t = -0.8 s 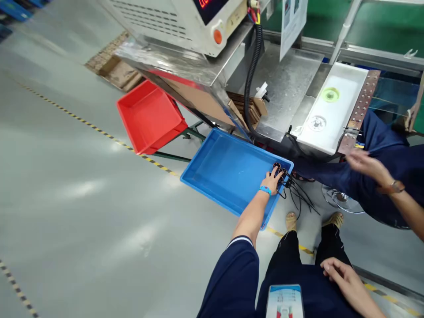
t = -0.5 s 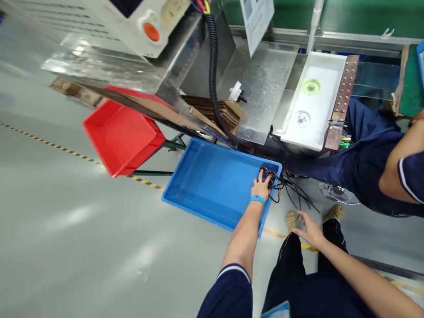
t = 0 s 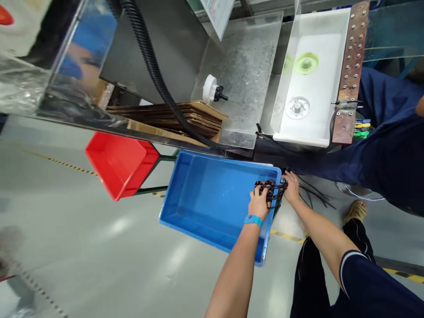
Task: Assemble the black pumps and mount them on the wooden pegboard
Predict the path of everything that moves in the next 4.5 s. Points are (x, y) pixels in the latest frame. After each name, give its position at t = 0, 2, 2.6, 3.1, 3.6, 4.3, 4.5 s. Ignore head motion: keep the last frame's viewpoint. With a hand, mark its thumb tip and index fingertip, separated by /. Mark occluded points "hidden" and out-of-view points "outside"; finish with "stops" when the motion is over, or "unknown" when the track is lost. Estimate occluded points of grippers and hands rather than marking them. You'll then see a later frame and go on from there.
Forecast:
bundle of motor stators with black cables: (272, 191) hidden hidden hidden outside outside outside

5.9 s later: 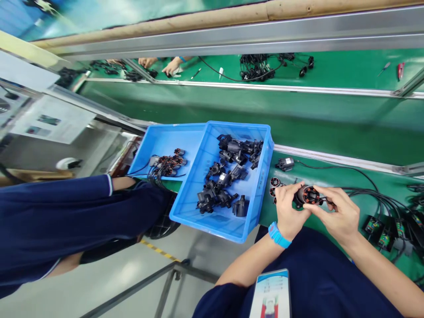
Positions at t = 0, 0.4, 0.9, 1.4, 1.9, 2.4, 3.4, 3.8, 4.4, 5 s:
black pump housing 1: (299, 198) (302, 197) (306, 202) (310, 198) (304, 178) (282, 167) stops
black pump housing 2: hidden hidden hidden hidden hidden hidden (218, 179) (260, 189) (301, 198) (298, 188)
copper-wound stator with cable 2: hidden hidden hidden hidden (282, 191) (282, 191) (285, 186) (295, 183) (309, 200) (299, 190)
left hand: (312, 201)/(303, 184) (310, 203)/(311, 190) (311, 206)/(304, 190) (318, 200)/(308, 186) (283, 203)/(273, 188) (253, 187)/(247, 178) (225, 177)/(215, 177) (267, 194)/(258, 184) (304, 203)/(298, 190) (301, 208)/(294, 188)
right hand: (308, 204)/(315, 188) (307, 206)/(316, 191) (308, 211)/(312, 194) (308, 206)/(310, 190) (305, 178)/(306, 172) (296, 163)/(297, 161) (295, 192)/(285, 190) (302, 192)/(299, 185) (309, 207)/(310, 192) (301, 195)/(298, 187)

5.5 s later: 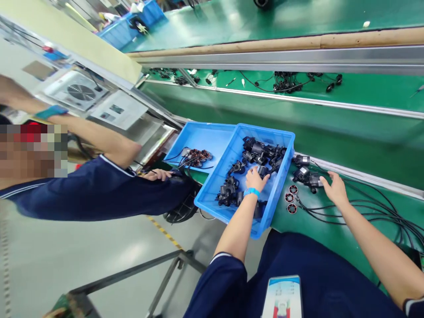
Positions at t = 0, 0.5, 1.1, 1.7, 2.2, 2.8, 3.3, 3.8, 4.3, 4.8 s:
black pump housing 3: (262, 172) (255, 174) (295, 217) (304, 225) (315, 227) (297, 190) (295, 186) stops
copper-wound stator with cable 3: (293, 189) (293, 186) (319, 222) (314, 229) (318, 229) hidden hidden hidden hidden hidden
copper-wound stator with cable 4: (291, 208) (291, 208) hidden hidden hidden hidden (287, 220) (291, 224) (291, 220) (305, 229)
left hand: (268, 175)/(258, 167) (255, 168)/(251, 169) (290, 197)/(302, 211) (295, 204)/(311, 218) (294, 220)/(290, 212) (289, 203)/(292, 201) (289, 227)/(291, 223) (291, 235)/(295, 230) (263, 215)/(255, 203) (251, 193)/(256, 188)
right hand: (321, 178)/(322, 177) (293, 190)/(292, 186) (322, 235)/(326, 211) (316, 250)/(320, 221) (317, 233)/(316, 221) (302, 183)/(302, 192) (314, 216)/(311, 215) (297, 230)/(290, 226) (293, 226)/(289, 224) (315, 243)/(307, 237)

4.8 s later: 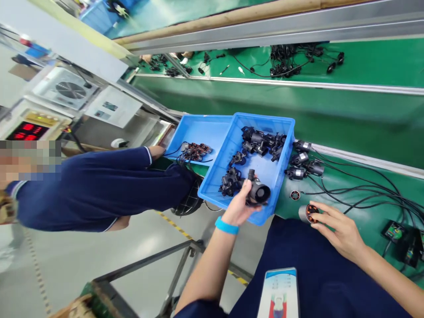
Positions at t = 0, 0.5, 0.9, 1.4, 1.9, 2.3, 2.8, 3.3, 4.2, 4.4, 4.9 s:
black pump housing 4: (258, 193) (315, 229) (315, 233) (314, 213) (298, 212) stops
black pump housing 5: hidden hidden hidden (247, 189) (248, 188) (250, 185) (253, 179) (252, 182) (257, 199) (283, 204) (300, 210)
copper-wound stator with cable 4: (308, 214) (325, 230) (321, 229) hidden hidden hidden hidden hidden hidden hidden hidden
copper-wound stator with cable 5: (295, 195) (295, 195) (295, 195) (295, 195) (295, 195) (294, 193) (294, 194) (291, 195) (299, 195) (307, 206) (312, 205)
left hand: (252, 180)/(258, 177) (299, 196)/(318, 226) (302, 197)/(317, 229) (302, 226)/(294, 210) (251, 187)/(249, 183) (258, 184)/(249, 179) (258, 182)/(252, 169) (259, 187)/(255, 176) (274, 200)/(255, 190) (292, 205)/(280, 195) (303, 211)/(301, 201)
right hand: (318, 226)/(311, 220) (343, 244)/(332, 239) (326, 244)/(322, 225) (314, 214)/(313, 201) (305, 201)/(305, 215) (303, 199)/(293, 195) (297, 200)/(288, 193) (299, 201)/(290, 196) (296, 200)/(299, 189) (309, 215)/(314, 197) (311, 212)/(315, 195)

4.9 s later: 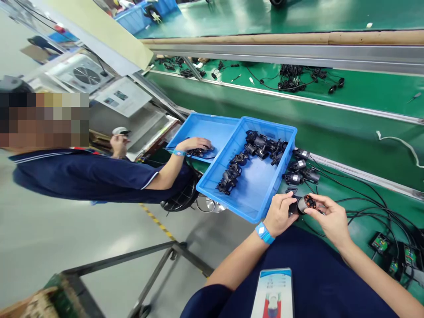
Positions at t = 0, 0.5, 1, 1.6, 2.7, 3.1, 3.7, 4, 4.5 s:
black pump housing 5: (295, 206) (297, 204) (293, 193) (294, 197) (307, 192) stops
black controller box with green circuit board: hidden hidden hidden (412, 254) (409, 256) (406, 252) outside outside outside
left hand: (296, 211)/(296, 201) (304, 210)/(292, 197) (286, 219)/(283, 202) (288, 220)/(289, 197) (282, 198)/(288, 183) (292, 200)/(294, 185) (300, 199)/(293, 185) (289, 203)/(291, 187) (293, 199)/(293, 187)
right hand: (305, 211)/(309, 197) (297, 213)/(297, 198) (292, 201)/(290, 194) (295, 185)/(295, 195) (407, 268)/(413, 264) (397, 257)/(403, 260) outside outside outside

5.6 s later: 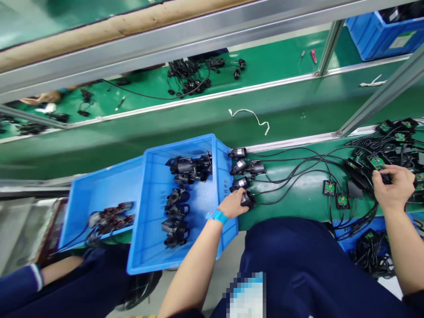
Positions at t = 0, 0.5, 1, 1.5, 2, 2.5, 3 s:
black pump housing 3: (240, 184) (240, 184) (240, 184) (242, 178) (235, 170) (228, 169) (227, 171)
black pump housing 5: (247, 200) (245, 195) (245, 195) (246, 194) (248, 183) (244, 180) (243, 182)
black controller box with green circuit board: (376, 163) (357, 178) (361, 156) (353, 151) (347, 151) (338, 151) (335, 150)
left hand: (247, 209)/(246, 195) (242, 200)/(241, 190) (245, 200)/(245, 188) (244, 204)/(245, 188) (253, 190)/(245, 179) (250, 185)/(241, 178) (250, 188)/(240, 182)
right hand: (375, 173)/(382, 175) (359, 188)/(363, 185) (360, 167)/(364, 162) (353, 158)/(353, 157) (348, 158)/(347, 158) (345, 158)/(350, 158) (342, 164)/(342, 165)

